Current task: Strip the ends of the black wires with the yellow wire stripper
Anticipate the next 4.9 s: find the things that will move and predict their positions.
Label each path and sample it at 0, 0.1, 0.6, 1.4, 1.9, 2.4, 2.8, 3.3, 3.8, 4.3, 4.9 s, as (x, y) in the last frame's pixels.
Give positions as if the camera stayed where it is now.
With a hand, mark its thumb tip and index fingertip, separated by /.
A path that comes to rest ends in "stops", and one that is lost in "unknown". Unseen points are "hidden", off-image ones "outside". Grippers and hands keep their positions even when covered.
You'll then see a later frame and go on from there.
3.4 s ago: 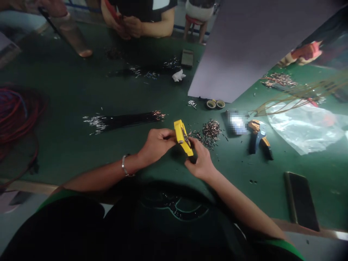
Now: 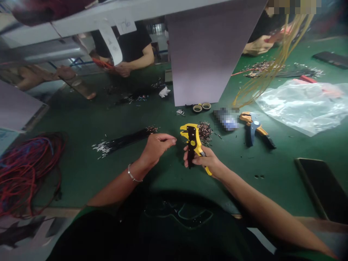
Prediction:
yellow wire stripper: (195, 146) (194, 145) (194, 147) (193, 147) (194, 145) (192, 150) (191, 154) (192, 155) (191, 157) stops
single thin black wire: (173, 140) (172, 140) (172, 142) (173, 144) (173, 145) (169, 144) (163, 141) (160, 139) stops
left hand: (176, 141)/(177, 141) (176, 141)/(177, 141) (175, 143)/(177, 143) (177, 145)/(179, 145) (178, 145)/(180, 147) (175, 145)/(176, 147) (172, 145)/(173, 147) (170, 142)/(170, 143) (169, 145)/(171, 145) stops
right hand: (193, 162)/(187, 150) (194, 162)/(187, 150) (194, 164)/(186, 152) (195, 164)/(185, 152) (197, 163)/(185, 150) (194, 168)/(183, 154) (190, 172)/(183, 156) (196, 175)/(183, 160) (194, 177)/(182, 162) stops

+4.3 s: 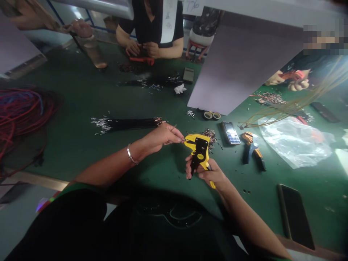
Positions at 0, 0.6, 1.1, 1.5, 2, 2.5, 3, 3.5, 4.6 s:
yellow wire stripper: (200, 158) (200, 159) (199, 160) (200, 160) (199, 161) (195, 158) (194, 158) (190, 159) (178, 163)
single thin black wire: (173, 132) (173, 132) (173, 132) (173, 132) (172, 132) (170, 128) (171, 120) (172, 119) (180, 130)
left hand: (181, 141)/(184, 141) (181, 142)/(184, 141) (181, 142)/(184, 141) (180, 142)/(183, 141) (179, 142)/(182, 141) (178, 137)/(179, 137) (176, 122)/(176, 124) (175, 120)/(177, 120) (179, 132)/(183, 137)
right hand: (199, 177)/(189, 160) (198, 178)/(188, 162) (197, 178)/(189, 162) (196, 178)/(189, 165) (192, 175)/(190, 169) (188, 170)/(189, 167) (187, 170)/(188, 164) (186, 173)/(186, 167) (184, 180)/(183, 176)

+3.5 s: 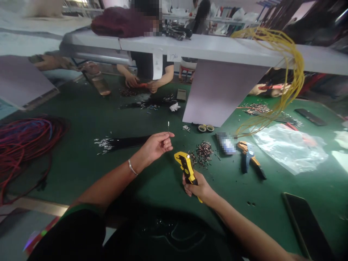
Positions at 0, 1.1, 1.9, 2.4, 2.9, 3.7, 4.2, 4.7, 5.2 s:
yellow wire stripper: (188, 172) (177, 178) (176, 174) (180, 175) (181, 180) (181, 175) (182, 176) (184, 181) (188, 181)
single thin black wire: (168, 136) (175, 145) (169, 137) (171, 140) (174, 146) (172, 143) (172, 141) (173, 144) (174, 144)
left hand: (171, 136)/(173, 136) (175, 147)/(178, 151) (171, 140)/(174, 144) (172, 141)/(176, 146) (174, 147)/(178, 151) stops
right hand: (186, 187)/(185, 181) (185, 195)/(183, 190) (181, 193)/(179, 187) (181, 194)/(178, 187) (183, 197)/(181, 192) (186, 194)/(182, 188) (185, 194)/(182, 188) (186, 198)/(182, 191) (191, 202)/(186, 191)

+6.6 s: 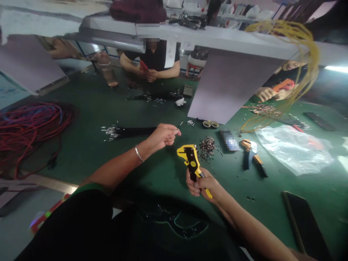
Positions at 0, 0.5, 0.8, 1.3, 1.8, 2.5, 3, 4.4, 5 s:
yellow wire stripper: (194, 167) (195, 169) (196, 169) (194, 169) (196, 168) (206, 169) (205, 160) (200, 145) (198, 147)
single thin black wire: (176, 130) (177, 130) (178, 131) (181, 128) (177, 130) (164, 126) (170, 120) (179, 131) (179, 129)
left hand: (181, 133)/(180, 135) (180, 131)/(180, 133) (181, 133)/(181, 134) (185, 130)/(184, 133) (181, 132)/(180, 134) (168, 124)/(169, 124) (174, 120)/(175, 123) (182, 132)/(187, 134) (180, 129)/(185, 130)
right hand: (197, 189)/(192, 179) (197, 191)/(193, 180) (199, 192)/(194, 180) (195, 191)/(191, 179) (199, 189)/(192, 176) (204, 190)/(199, 177) (206, 181)/(197, 165) (190, 159)/(191, 149) (186, 162)/(187, 152)

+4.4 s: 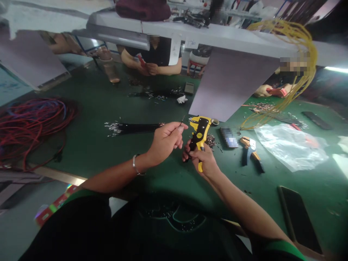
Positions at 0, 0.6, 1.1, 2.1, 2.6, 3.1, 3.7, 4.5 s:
yellow wire stripper: (200, 140) (198, 141) (198, 141) (198, 153) (201, 157) stops
single thin black wire: (180, 126) (180, 125) (177, 139) (163, 128) (163, 126) (163, 130) (163, 130) (163, 133)
left hand: (183, 127)/(188, 129) (181, 124)/(186, 126) (184, 146)/(187, 148) (174, 134)/(173, 136) (176, 132)/(174, 134) (176, 136)/(175, 137) (176, 136)/(175, 138) (177, 139)/(175, 140)
right hand: (190, 153)/(191, 144) (187, 155)/(188, 146) (189, 155)/(190, 148) (194, 169)/(190, 156) (203, 178)/(192, 163) (200, 179)/(190, 165) (198, 177)/(191, 166) (196, 175)/(192, 168)

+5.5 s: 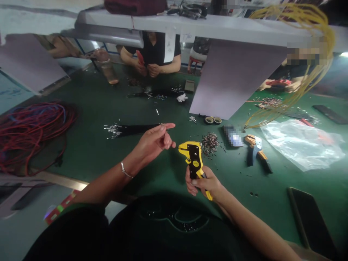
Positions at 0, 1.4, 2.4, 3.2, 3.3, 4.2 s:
yellow wire stripper: (196, 166) (191, 170) (188, 165) (192, 153) (188, 147) (180, 167)
single thin black wire: (162, 126) (168, 134) (165, 129) (162, 121) (159, 118) (143, 104)
left hand: (168, 128)/(175, 126) (174, 135)/(175, 139) (169, 130)/(170, 133) (168, 121)/(167, 125) (165, 118)/(165, 122) (150, 105)/(150, 111)
right hand: (192, 184)/(190, 177) (196, 192)/(189, 181) (195, 194)/(183, 179) (196, 178)/(184, 164) (191, 172)/(182, 162) (183, 174)/(186, 165)

